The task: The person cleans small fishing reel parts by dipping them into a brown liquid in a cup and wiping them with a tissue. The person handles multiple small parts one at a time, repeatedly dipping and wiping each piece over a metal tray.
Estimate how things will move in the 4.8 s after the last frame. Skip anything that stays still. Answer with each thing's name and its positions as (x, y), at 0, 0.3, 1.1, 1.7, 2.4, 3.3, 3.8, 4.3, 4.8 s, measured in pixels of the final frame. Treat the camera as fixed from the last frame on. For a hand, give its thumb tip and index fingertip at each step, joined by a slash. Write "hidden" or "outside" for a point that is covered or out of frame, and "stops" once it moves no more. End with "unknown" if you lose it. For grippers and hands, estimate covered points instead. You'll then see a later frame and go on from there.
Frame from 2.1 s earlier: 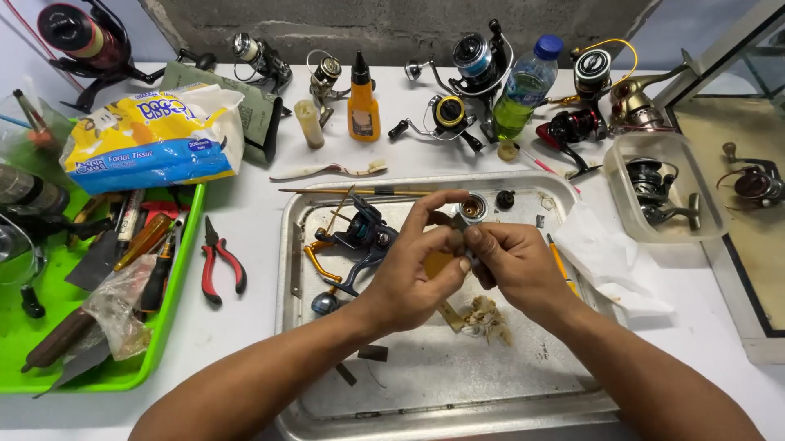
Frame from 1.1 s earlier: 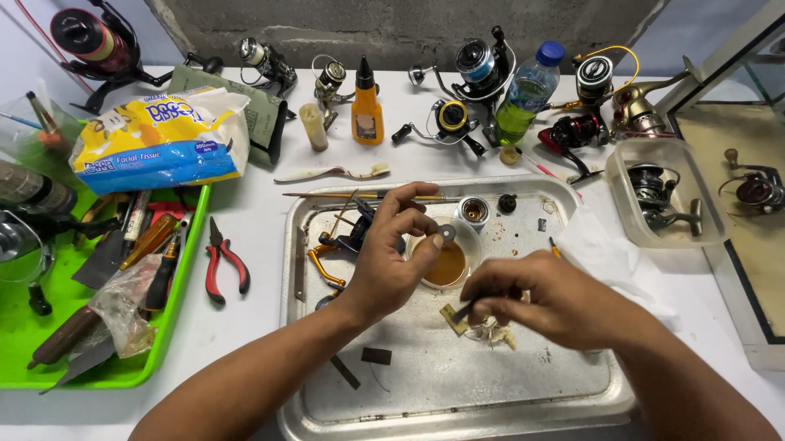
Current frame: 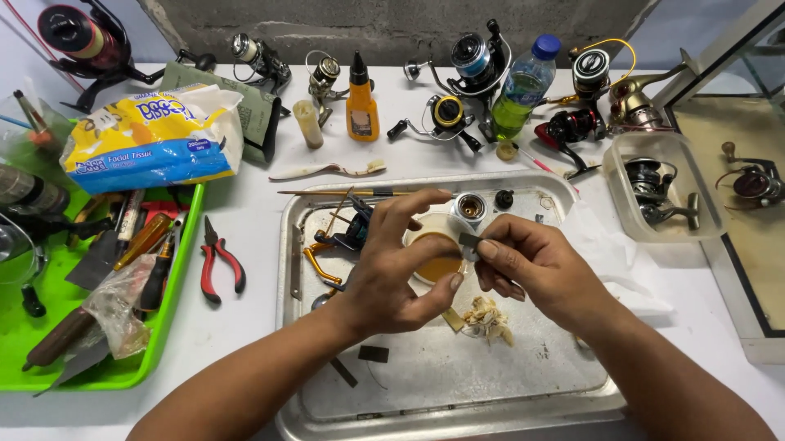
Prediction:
small dark sandpaper piece: (470, 241) (454, 257) (448, 262) (474, 227) (452, 247) (527, 213) (500, 217) (478, 220) (460, 223)
left hand: (461, 273)/(456, 255) (462, 264)/(457, 254) (458, 277)/(456, 267) (438, 244)/(434, 248) (457, 272)/(459, 267) (414, 217)/(423, 198) (404, 210)/(411, 167) (394, 210)/(403, 165) (447, 237)/(447, 231)
right hand: (484, 244)/(472, 256) (468, 257)/(465, 265) (464, 264)/(461, 281) (485, 237)/(469, 231) (463, 254)/(458, 265) (533, 217)/(514, 222) unknown

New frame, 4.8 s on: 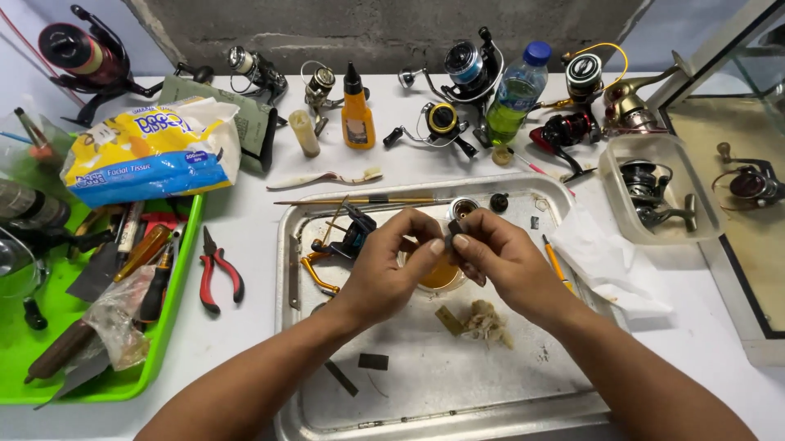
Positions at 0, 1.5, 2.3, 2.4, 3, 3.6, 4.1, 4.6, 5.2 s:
small dark sandpaper piece: (455, 229) (467, 222) (456, 225) (458, 224) (447, 241) (448, 242) (451, 245) (454, 232) (444, 244)
left hand: (442, 244)/(442, 238) (427, 235)/(430, 238) (455, 268)/(451, 266) (453, 261)/(449, 257) (438, 247)/(439, 252) (447, 250)/(444, 255) (443, 251)/(441, 257) (436, 241)/(439, 254) (450, 254)/(451, 265)

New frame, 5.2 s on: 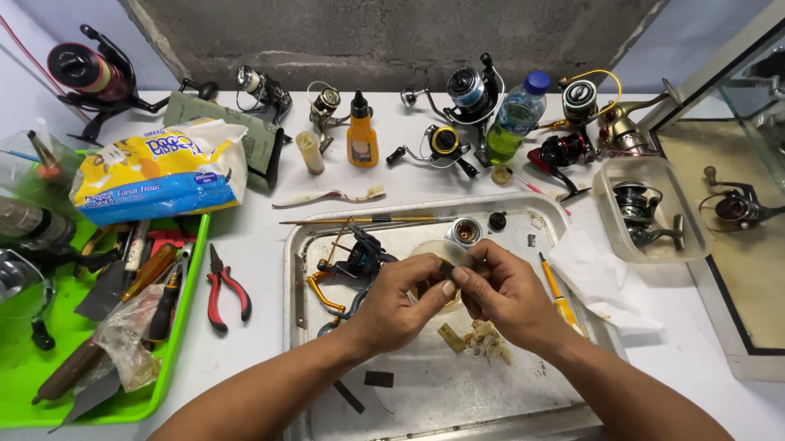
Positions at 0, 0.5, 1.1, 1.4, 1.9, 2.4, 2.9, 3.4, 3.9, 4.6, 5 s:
small dark sandpaper piece: (448, 269) (450, 272) (450, 273) (451, 271) (445, 285) (448, 277) (449, 275) (450, 279) (444, 274) hidden hidden
left hand: (454, 282)/(455, 292) (463, 290)/(459, 305) (458, 289)/(450, 307) (457, 287)/(450, 306) (459, 295)/(441, 315) (468, 293)/(448, 318) (444, 286)/(435, 303) (456, 292)/(440, 311) (457, 287)/(443, 308) (437, 284)/(433, 301) (427, 276)/(427, 291)
right hand: (457, 272)/(455, 274) (460, 276)/(452, 276) (457, 276)/(453, 281) (461, 276)/(453, 282) (451, 288)/(452, 298) (453, 285)/(450, 298) (453, 280)/(449, 289) (453, 283)/(447, 291) (449, 278)/(446, 290) (449, 293)/(452, 297) (467, 280)/(454, 277)

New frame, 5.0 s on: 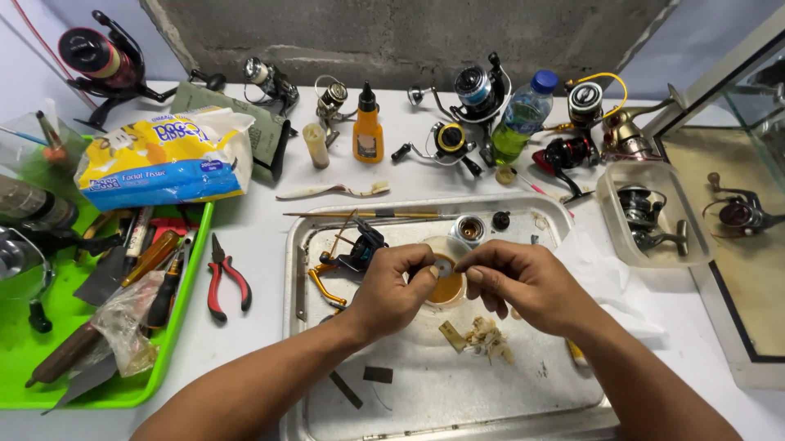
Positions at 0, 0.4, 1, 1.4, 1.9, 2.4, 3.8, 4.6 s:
small gray metal washer: (443, 267) (443, 267) (446, 271) (452, 292) hidden hidden hidden hidden
small dark sandpaper piece: hidden hidden hidden (453, 286) (456, 301) (462, 311) (464, 310) hidden
left hand: (431, 269)/(431, 284) (434, 271)/(438, 283) (440, 270)/(433, 288) (451, 290)/(437, 306) (454, 291)/(439, 306) (457, 306)/(441, 320) (461, 305)/(447, 321) (452, 278)/(453, 295)
right hand: (471, 273)/(458, 270) (466, 280)/(468, 276) (461, 286)/(458, 278) (460, 291)/(451, 290) (457, 306)/(457, 306) (466, 313)/(466, 325) (463, 318)/(462, 325) (458, 279)/(453, 284)

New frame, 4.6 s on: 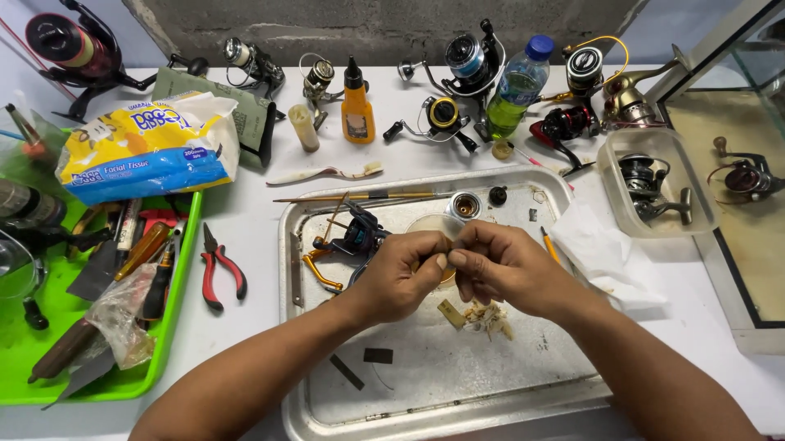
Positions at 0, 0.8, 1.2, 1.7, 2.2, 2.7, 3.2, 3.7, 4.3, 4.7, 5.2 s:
small gray metal washer: hidden (447, 261) (449, 262) hidden hidden hidden (449, 247) (448, 250) (443, 241) (439, 235) (435, 229)
small dark sandpaper piece: hidden (451, 256) (454, 258) (445, 253) (452, 243) (458, 234) (465, 225) hidden hidden hidden (452, 226)
left hand: (446, 257)/(447, 275) (450, 272)/(443, 276) (446, 262)/(452, 260) (456, 265)/(458, 261) (455, 279)/(453, 274) (461, 282)/(445, 279) (448, 256)/(443, 255) (447, 256)/(446, 257) (448, 257)/(448, 257) (454, 263)/(454, 263) (431, 236)/(431, 239)
right hand: (452, 257)/(447, 264) (453, 256)/(451, 267) (458, 262)/(449, 271) (447, 250)/(454, 274) (439, 271)/(460, 268) (441, 269)/(466, 255) (466, 231)/(472, 249) (452, 244)/(449, 259) (455, 247)/(450, 259) (450, 247)/(458, 266) (469, 230)/(447, 230)

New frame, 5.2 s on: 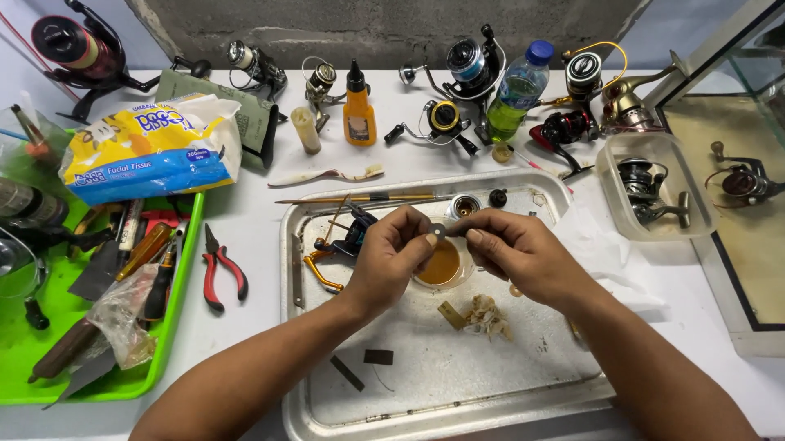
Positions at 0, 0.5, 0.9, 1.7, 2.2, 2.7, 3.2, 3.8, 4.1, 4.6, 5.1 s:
small gray metal washer: (438, 232) (449, 250) (449, 250) (449, 251) (453, 263) (454, 261) hidden hidden hidden hidden hidden
small dark sandpaper piece: (455, 229) (450, 244) (451, 246) (454, 250) (451, 246) (448, 243) (445, 240) (447, 249) stops
left hand: (433, 239)/(433, 241) (452, 259)/(453, 261) (458, 265)/(456, 268) (445, 256)/(449, 260) (446, 267)/(448, 271) (447, 268)/(451, 272) (444, 254)/(449, 258) (440, 255)/(447, 257) (442, 255)/(452, 255) (446, 258)/(454, 262) (451, 260)/(461, 261)
right hand: (472, 233)/(449, 233) (459, 244)/(454, 257) (457, 246)/(457, 260) (459, 253)/(454, 258) (454, 276)/(460, 277) (454, 272)/(463, 275) (451, 244)/(450, 262) stops

